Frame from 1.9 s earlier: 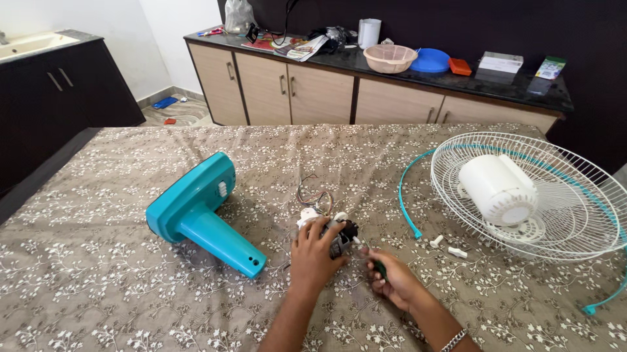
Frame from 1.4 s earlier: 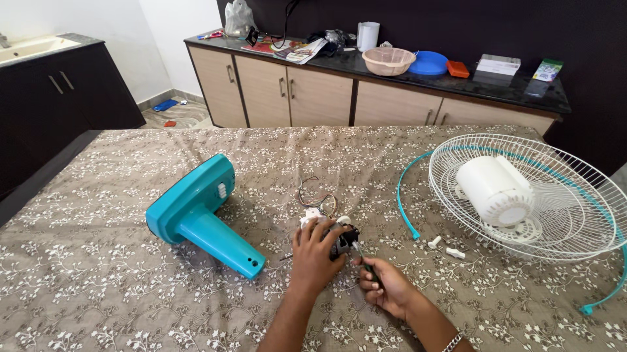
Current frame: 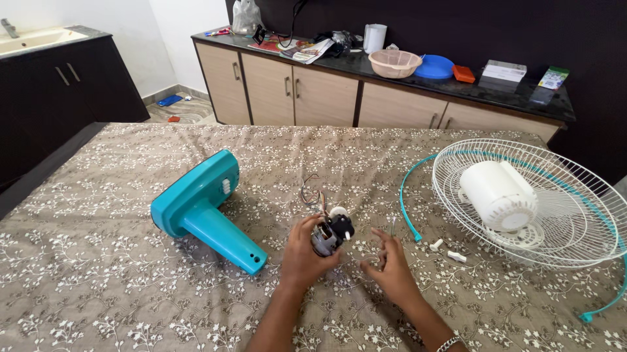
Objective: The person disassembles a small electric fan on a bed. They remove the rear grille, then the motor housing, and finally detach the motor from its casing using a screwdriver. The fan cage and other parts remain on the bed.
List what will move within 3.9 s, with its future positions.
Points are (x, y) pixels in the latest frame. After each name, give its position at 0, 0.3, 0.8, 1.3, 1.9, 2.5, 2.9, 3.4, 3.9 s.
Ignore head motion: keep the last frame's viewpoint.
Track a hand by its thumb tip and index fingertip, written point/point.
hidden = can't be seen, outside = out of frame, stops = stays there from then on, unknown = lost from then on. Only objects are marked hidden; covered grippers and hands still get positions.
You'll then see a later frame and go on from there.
grey fan motor with wires and white bracket: (329, 236) (342, 254) (348, 257) (350, 247) (342, 234) (335, 227) (320, 206) (336, 222) (338, 235)
green-handled screwdriver: (384, 252) (386, 240) (385, 243) (394, 246) (387, 231) (370, 229) (394, 240) stops
left hand: (340, 251)/(320, 218) (343, 277)/(337, 229) (347, 280)/(339, 224) (336, 286)/(328, 267) (341, 262)/(325, 229) (324, 237)/(326, 222) (328, 220)/(297, 195) (349, 240)/(319, 202) (351, 259)/(325, 214)
right hand: (361, 263)/(374, 232) (354, 279)/(369, 226) (351, 276)/(363, 243) (349, 270)/(372, 236) (337, 255)/(363, 221) (345, 243)/(367, 215) (376, 234)/(389, 235) (384, 237)/(382, 237) (387, 246)/(387, 238)

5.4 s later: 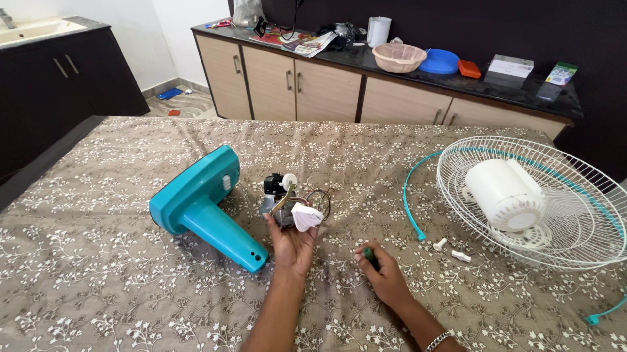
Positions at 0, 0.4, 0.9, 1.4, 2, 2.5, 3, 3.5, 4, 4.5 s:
grey fan motor with wires and white bracket: (280, 202) (296, 205) (307, 210) (311, 212) (315, 212) (325, 218) (322, 215) (313, 222) (318, 228) (326, 234)
green-handled screwdriver: (370, 256) (369, 258) (372, 249) (372, 251) (366, 263) (360, 257) (366, 253) (348, 275) (344, 263) (347, 264)
left hand: (264, 215)/(291, 200) (278, 218)/(304, 206) (281, 221)/(319, 212) (283, 223)/(321, 218) (299, 216)/(324, 214) (323, 234)/(309, 214) (309, 220)/(323, 214) (286, 220)/(314, 212) (287, 225)/(316, 216) (298, 227)/(330, 222)
right hand: (358, 261)/(355, 259) (354, 262)/(355, 259) (355, 257)/(357, 239) (355, 257)/(352, 246) (346, 269)/(351, 256) (348, 272)/(347, 243) (351, 264)/(352, 235) (335, 282)/(330, 272) (330, 283)/(334, 251) (332, 288)/(336, 258)

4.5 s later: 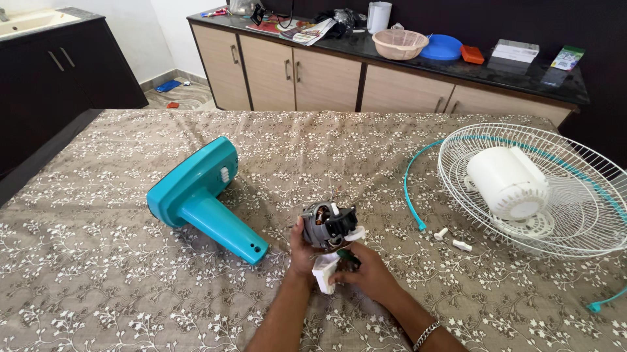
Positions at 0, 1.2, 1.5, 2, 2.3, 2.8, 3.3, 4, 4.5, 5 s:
grey fan motor with wires and white bracket: (325, 226) (312, 208) (315, 207) (342, 222) (352, 231) (347, 234) (347, 235) (344, 230) (346, 230) (341, 228)
green-handled screwdriver: (347, 256) (373, 248) (372, 249) (396, 237) (406, 229) (391, 237) (385, 240) (399, 241) (387, 273) (375, 267)
left hand: (297, 219)/(329, 214) (311, 218)/(289, 207) (326, 223)/(296, 201) (355, 249)/(329, 204) (358, 261)/(345, 212) (352, 258)/(338, 213) (344, 261)/(338, 213) (339, 252)/(331, 204) (355, 257)/(326, 201) (351, 250)/(329, 207)
right hand: (332, 281)/(336, 250) (356, 247)/(357, 232) (361, 250)/(351, 234) (402, 223)/(389, 233) (415, 223)/(403, 225) (402, 225)/(387, 229) (397, 223)/(380, 233) (395, 240)/(395, 238) (385, 266)/(369, 270) (376, 261)/(357, 267)

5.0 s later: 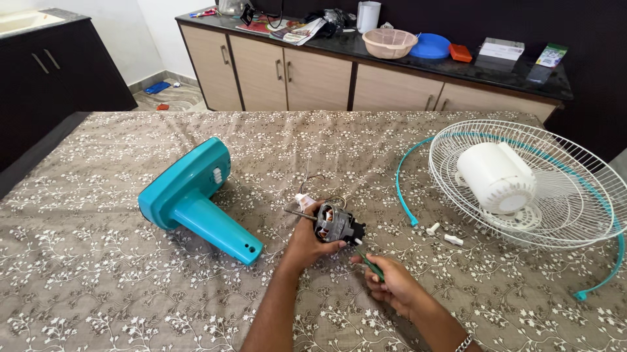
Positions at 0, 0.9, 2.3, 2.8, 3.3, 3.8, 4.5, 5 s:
grey fan motor with wires and white bracket: (335, 225) (314, 208) (321, 208) stops
green-handled screwdriver: (369, 263) (351, 233) (353, 236) (354, 237) (357, 231) (355, 230) (361, 230) (361, 229)
left hand: (346, 247)/(323, 205) (324, 223)/(295, 194) (330, 223)/(307, 191) stops
right hand: (370, 257)/(352, 264) (356, 231)/(340, 235) (359, 232)/(343, 240) (358, 236)/(346, 242) (354, 234)/(357, 240) (352, 232)/(358, 229) (355, 230)/(359, 233) (355, 230)/(361, 236)

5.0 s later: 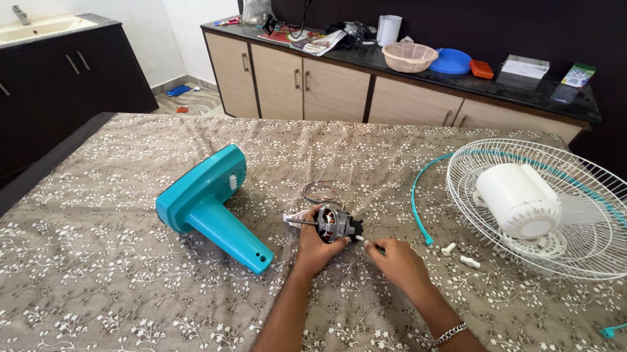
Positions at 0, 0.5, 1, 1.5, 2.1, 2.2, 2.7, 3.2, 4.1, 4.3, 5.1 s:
right hand: (367, 248)/(372, 253) (364, 246)/(369, 245) (372, 246)/(376, 240) (369, 238)/(366, 229) (365, 251)/(366, 229) (364, 251)/(365, 232) (371, 248)/(370, 234) (371, 249)/(368, 237) (376, 245)/(378, 233) (375, 248)/(379, 227) (373, 249)/(373, 236)

